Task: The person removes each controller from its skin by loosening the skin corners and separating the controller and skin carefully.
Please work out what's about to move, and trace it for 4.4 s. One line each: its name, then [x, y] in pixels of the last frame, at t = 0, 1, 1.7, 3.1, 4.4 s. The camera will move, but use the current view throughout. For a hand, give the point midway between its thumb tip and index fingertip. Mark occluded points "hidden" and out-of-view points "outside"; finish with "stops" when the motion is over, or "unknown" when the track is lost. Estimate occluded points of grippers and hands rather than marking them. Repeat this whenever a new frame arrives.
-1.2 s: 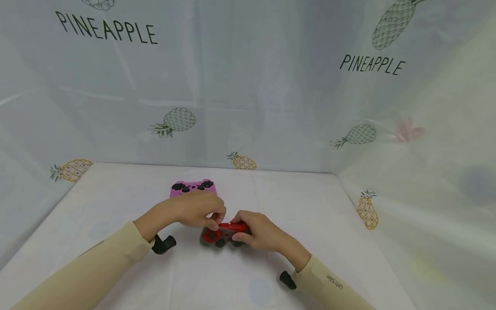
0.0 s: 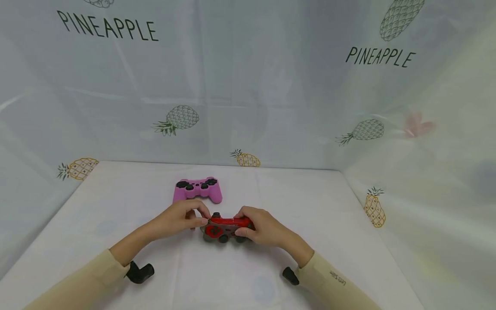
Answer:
translucent gray controller skin: [228, 235] [227, 234] [227, 235] [228, 233] [229, 225]
left hand: [207, 225] [207, 226] [207, 228] [202, 238] [218, 221]
right hand: [235, 230] [236, 230] [235, 230] [236, 227] [239, 220]

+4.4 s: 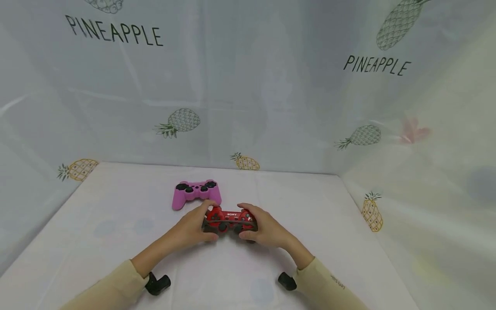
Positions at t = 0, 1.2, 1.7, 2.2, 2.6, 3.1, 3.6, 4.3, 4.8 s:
red game controller: [229, 220] [226, 212] [224, 213] [222, 213] [222, 215] [221, 218] [222, 219] [222, 216] [224, 210]
translucent gray controller skin: [229, 226] [225, 217] [223, 218] [222, 219] [222, 221] [221, 223] [221, 225] [220, 222] [221, 216]
left hand: [218, 223] [214, 210] [212, 212] [212, 212] [214, 215] [213, 217] [214, 218] [213, 215] [213, 209]
right hand: [238, 222] [235, 216] [232, 217] [237, 217] [239, 222] [239, 223] [239, 228] [239, 232] [240, 228]

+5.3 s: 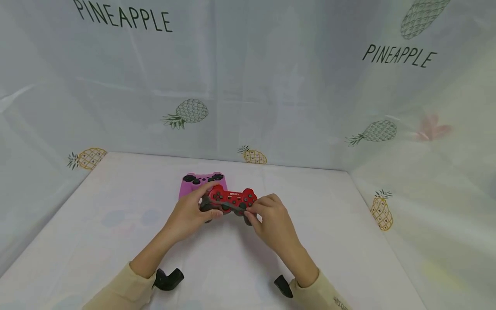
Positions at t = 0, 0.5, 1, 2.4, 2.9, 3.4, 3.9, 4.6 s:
right hand: [247, 217] [247, 213] [232, 213] [231, 220] [233, 217] [236, 212] [249, 207] [252, 215]

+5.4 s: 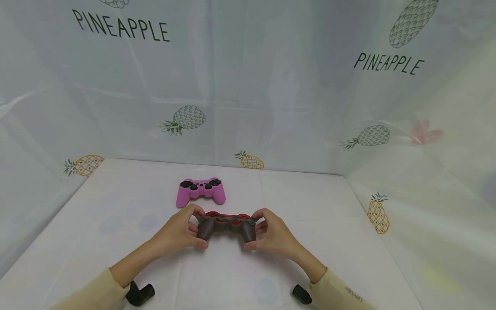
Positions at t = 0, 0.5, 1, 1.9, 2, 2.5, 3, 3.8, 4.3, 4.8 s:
red game controller: [227, 220] [228, 221] [228, 219] [230, 211] stops
translucent gray controller skin: [226, 226] [228, 226] [227, 225] [229, 217] [229, 215] [229, 214] [230, 220] [230, 215] [231, 214] [230, 219]
left hand: [205, 233] [206, 237] [205, 237] [207, 224] [207, 222] [209, 222] [207, 228] [209, 221] [211, 220] [212, 226]
right hand: [250, 237] [251, 240] [250, 239] [248, 223] [248, 222] [250, 224] [250, 230] [251, 224] [251, 221] [250, 226]

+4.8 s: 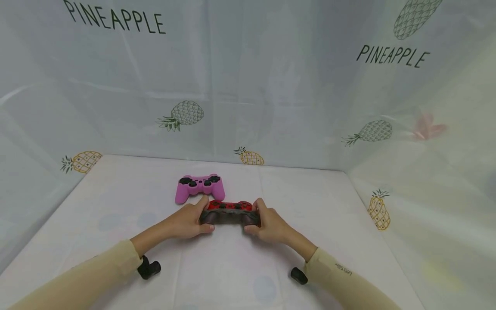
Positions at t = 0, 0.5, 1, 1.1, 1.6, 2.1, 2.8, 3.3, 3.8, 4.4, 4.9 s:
red game controller: [230, 208] [230, 205] [230, 202] [230, 201] [229, 197] [228, 199] stops
translucent gray controller skin: [229, 216] [230, 213] [230, 208] [230, 207] [229, 205] [228, 207] stops
left hand: [211, 223] [209, 219] [212, 211] [212, 210] [212, 208] [210, 214] [207, 216] [209, 215] [210, 211] [210, 217] [208, 215]
right hand: [249, 223] [250, 221] [248, 214] [249, 213] [248, 210] [248, 215] stops

